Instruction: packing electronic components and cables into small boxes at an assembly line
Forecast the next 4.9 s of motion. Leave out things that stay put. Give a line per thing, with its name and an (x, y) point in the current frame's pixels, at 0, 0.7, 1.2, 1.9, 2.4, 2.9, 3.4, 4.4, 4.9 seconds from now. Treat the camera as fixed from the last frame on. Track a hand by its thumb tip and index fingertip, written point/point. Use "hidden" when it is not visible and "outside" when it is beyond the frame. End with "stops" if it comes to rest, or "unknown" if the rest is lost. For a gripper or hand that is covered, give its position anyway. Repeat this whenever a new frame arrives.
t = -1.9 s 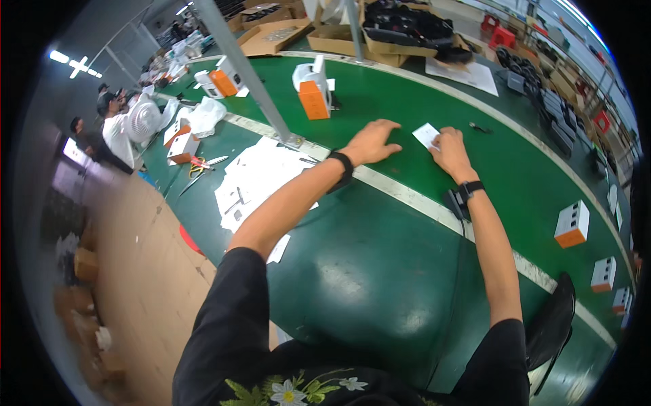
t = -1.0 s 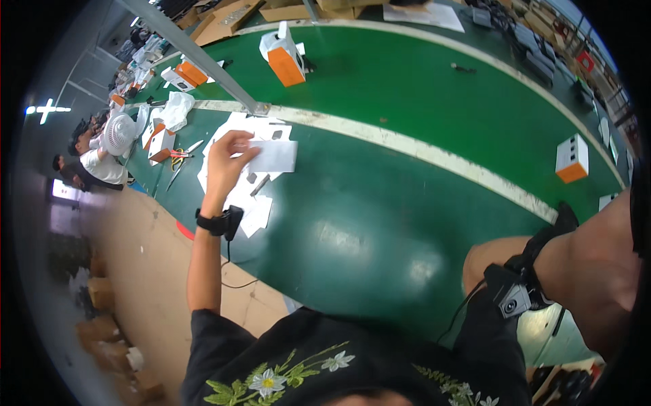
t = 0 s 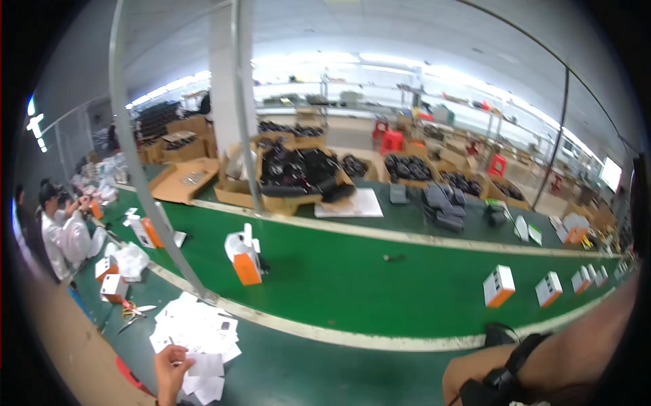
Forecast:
white instruction leaflet: hidden hidden hidden (285, 249) (283, 253) (253, 250) (227, 251) (264, 277) (202, 317)
white instruction leaflet: (179, 239) (179, 239) (179, 239) (179, 239) (179, 239) (179, 239) (229, 256) (260, 288) (209, 324)
white and orange product box: (245, 259) (245, 259) (268, 261) (380, 269) (389, 277) stops
coiled black cable: (393, 258) (393, 258) (399, 253) (408, 246) (403, 252) (397, 261) (387, 274) (420, 352) (453, 334)
coiled black cable: hidden hidden hidden (313, 266) (313, 266) (314, 282) (380, 261) (406, 353) (414, 355)
left hand: (197, 361)/(190, 351) (221, 341)/(208, 319) (269, 287)/(247, 241) (366, 298)/(346, 263) (281, 264)/(273, 243) (260, 254)/(248, 250) (226, 254)/(222, 252) (262, 289)/(253, 272) (208, 328)/(196, 295)
right hand: (604, 193)/(612, 157) (543, 225)/(563, 199) (411, 275)/(407, 258) (413, 248)/(407, 243) (307, 287)/(317, 284) (317, 285)/(323, 282) (380, 273)/(380, 278) (423, 358)/(420, 351) (452, 340)/(454, 328)

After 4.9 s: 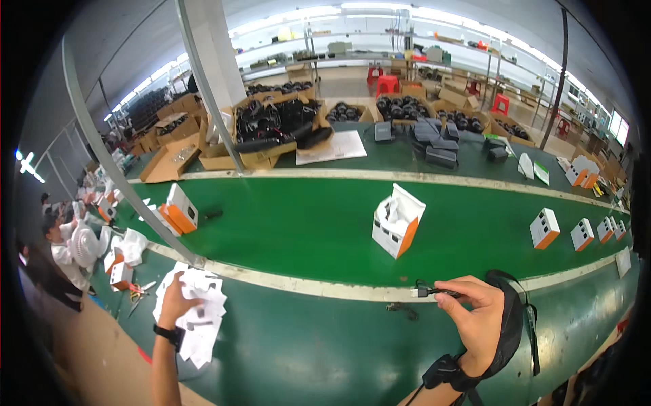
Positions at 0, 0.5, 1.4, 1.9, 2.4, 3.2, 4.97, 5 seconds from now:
white and orange product box: (398, 223) (398, 223) (242, 373) (224, 385) (214, 385) (223, 400) (465, 237) (480, 237)
white and orange product box: (180, 210) (180, 210) (180, 210) (180, 210) (180, 210) (180, 210) (224, 210) (237, 203)
coiled black cable: (435, 291) (400, 316) (293, 369) (254, 375) (244, 371) hidden hidden hidden
left hand: (200, 299)/(183, 269) (389, 251)/(392, 196) (269, 383)/(248, 359) (252, 381)/(225, 365) (254, 388)/(245, 376) (253, 393)/(251, 381) (261, 224)/(221, 211) (257, 221)/(216, 213)
right hand: (438, 298)/(440, 283) (518, 269)/(521, 248) (291, 383)/(299, 352) (264, 375)/(259, 366) (271, 394)/(256, 378) (275, 384)/(263, 376) (472, 248)/(491, 224) (466, 248)/(487, 224)

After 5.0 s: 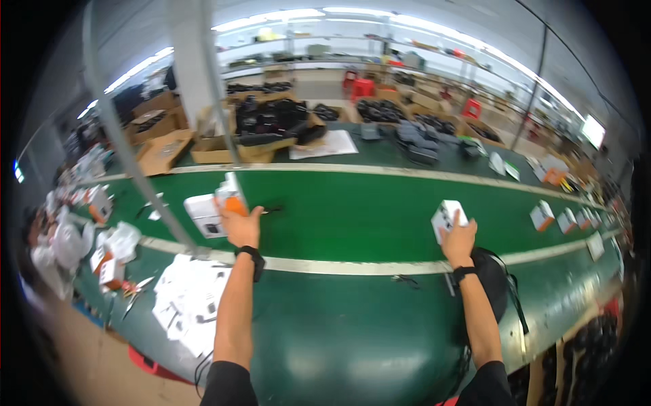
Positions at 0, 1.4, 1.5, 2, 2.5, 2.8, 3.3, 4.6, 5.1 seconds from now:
white and orange product box: (449, 220) (450, 259) stops
white and orange product box: (232, 197) (313, 361) (317, 360) (321, 368) (332, 364) (334, 361) (335, 357) (462, 219) (462, 219)
white and orange product box: (204, 215) (204, 215) (204, 215) (204, 215) (204, 215) (204, 215) (204, 215) (204, 215) (304, 352)
coiled black cable: (405, 280) hidden hidden (332, 363) hidden hidden hidden hidden hidden
coiled black cable: (273, 210) (273, 210) (273, 210) (273, 210) (273, 210) (273, 210) (273, 210) hidden (327, 350)
left hand: (252, 214)/(211, 207) (331, 392)/(333, 376) (334, 394)/(336, 380) (336, 383)/(304, 359) (331, 386)/(324, 368) (330, 382)/(320, 372) (333, 378)/(342, 365) (286, 344)/(280, 316) (323, 372)/(286, 334)
right hand: (436, 231)/(453, 210) (337, 375)/(317, 355) (336, 370)/(318, 352) (352, 375)/(352, 369) (354, 388)/(340, 377) (362, 378)/(349, 368) (358, 374)/(352, 357) (337, 229)/(332, 225) (340, 348)/(337, 333)

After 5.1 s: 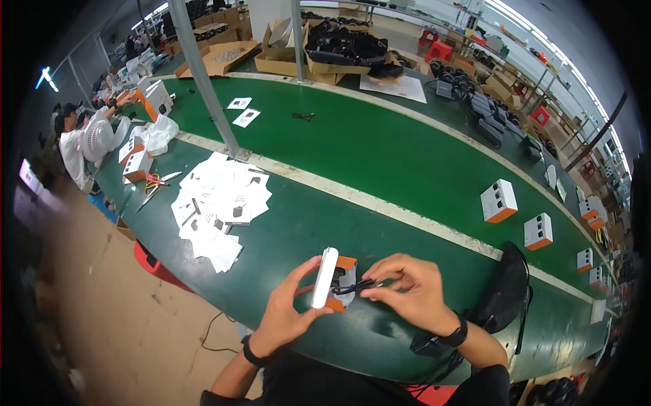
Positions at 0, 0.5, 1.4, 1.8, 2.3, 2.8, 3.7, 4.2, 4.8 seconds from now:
white instruction leaflet: (246, 118) (246, 118) (246, 118) (246, 118) (246, 118) (246, 118) (267, 109) (283, 110) hidden
white instruction leaflet: (239, 103) (239, 103) (239, 103) (239, 103) (239, 103) (239, 103) (273, 97) (282, 93) hidden
white and orange product box: (335, 281) (329, 273) (334, 277) (327, 276) (322, 278) (389, 202) (482, 199) stops
coiled black cable: (356, 287) (330, 268) hidden hidden hidden hidden hidden hidden hidden
coiled black cable: (303, 116) (303, 116) (303, 116) (303, 116) (303, 116) (303, 116) (342, 131) (347, 136) (369, 138)
left hand: (336, 311)/(314, 256) (324, 301)/(310, 256) (322, 298)/(332, 275) (312, 292)/(329, 278) (309, 296)/(327, 282) (319, 170)/(317, 161) (274, 119)/(260, 109) (284, 116)/(272, 102) (248, 160)/(241, 142)
right hand: (369, 290)/(373, 272) (336, 290)/(323, 274) (358, 297)/(361, 280) (348, 294)/(340, 277) (352, 300)/(339, 279) (393, 217)/(401, 187) (350, 148)/(353, 135) (354, 146)/(356, 142) (367, 144)/(370, 141)

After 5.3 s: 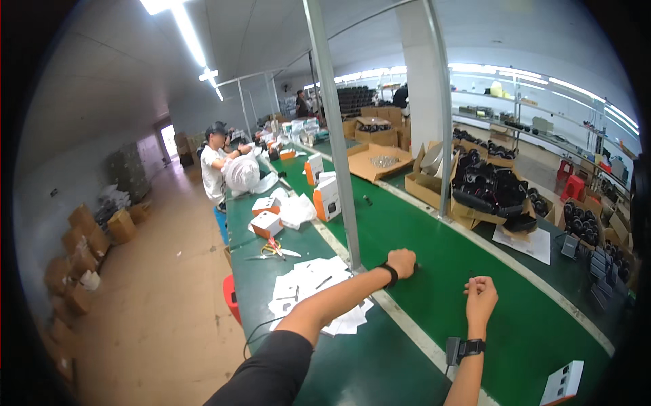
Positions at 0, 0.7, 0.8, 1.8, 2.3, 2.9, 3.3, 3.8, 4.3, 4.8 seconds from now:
white and orange product box: (327, 201) (327, 201) (327, 201) (327, 201) (327, 201) (327, 201) (351, 222) (372, 209) (361, 381) outside
coiled black cable: (476, 287) (492, 314) (517, 345) (512, 404) outside outside outside (558, 398) (540, 389) outside
coiled black cable: (416, 266) (470, 336) (510, 355) hidden hidden hidden outside (556, 400) (524, 396) outside
left hand: (411, 267)/(407, 264) (475, 334)/(485, 318) (479, 365)/(486, 349) (458, 378)/(465, 373) (456, 374)/(463, 369) (457, 309)/(453, 291) (383, 211)/(345, 210) (374, 215)/(363, 204) (366, 397)/(359, 356) outside/(333, 403)
right hand: (476, 280)/(476, 281) (491, 310)/(494, 298) (514, 343)/(517, 333) outside outside outside outside/(554, 389) (550, 402)/(555, 391) outside/(536, 388) outside

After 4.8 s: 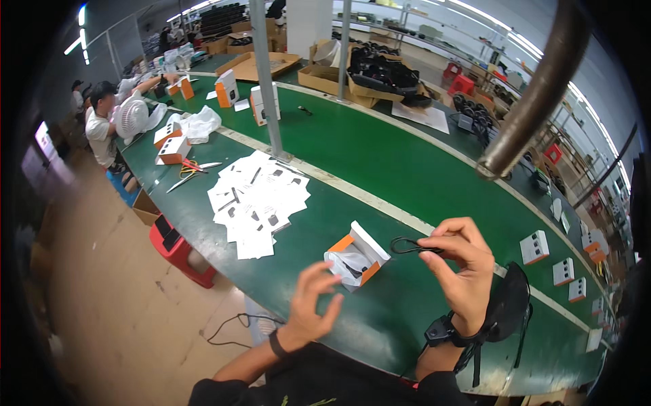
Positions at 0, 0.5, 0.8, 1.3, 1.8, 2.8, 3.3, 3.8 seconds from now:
white and orange product box: (356, 258) (353, 264) (354, 257) (360, 262) (362, 259) (373, 262) (493, 205) (513, 221)
white and orange product box: (264, 105) (264, 105) (264, 105) (264, 105) (264, 105) (264, 105) (273, 109) (347, 150)
coiled black cable: (414, 246) (459, 281) (459, 281) (459, 281) (459, 281) (459, 281) (459, 281) (455, 285)
coiled black cable: (353, 270) (358, 276) (362, 272) (369, 264) hidden hidden hidden hidden
left hand: (344, 298)/(335, 265) (359, 283)/(351, 229) (349, 276)/(331, 230) (351, 262)/(344, 249) (348, 276)/(348, 258) (342, 283)/(359, 260) (285, 128)/(263, 112) (332, 169)/(322, 149)
right hand: (426, 255)/(428, 237) (383, 273)/(379, 262) (355, 271)/(353, 253) (379, 278)/(382, 265) (369, 287)/(368, 272) (366, 285)/(370, 252) (482, 226)/(499, 209) (459, 294)/(463, 286)

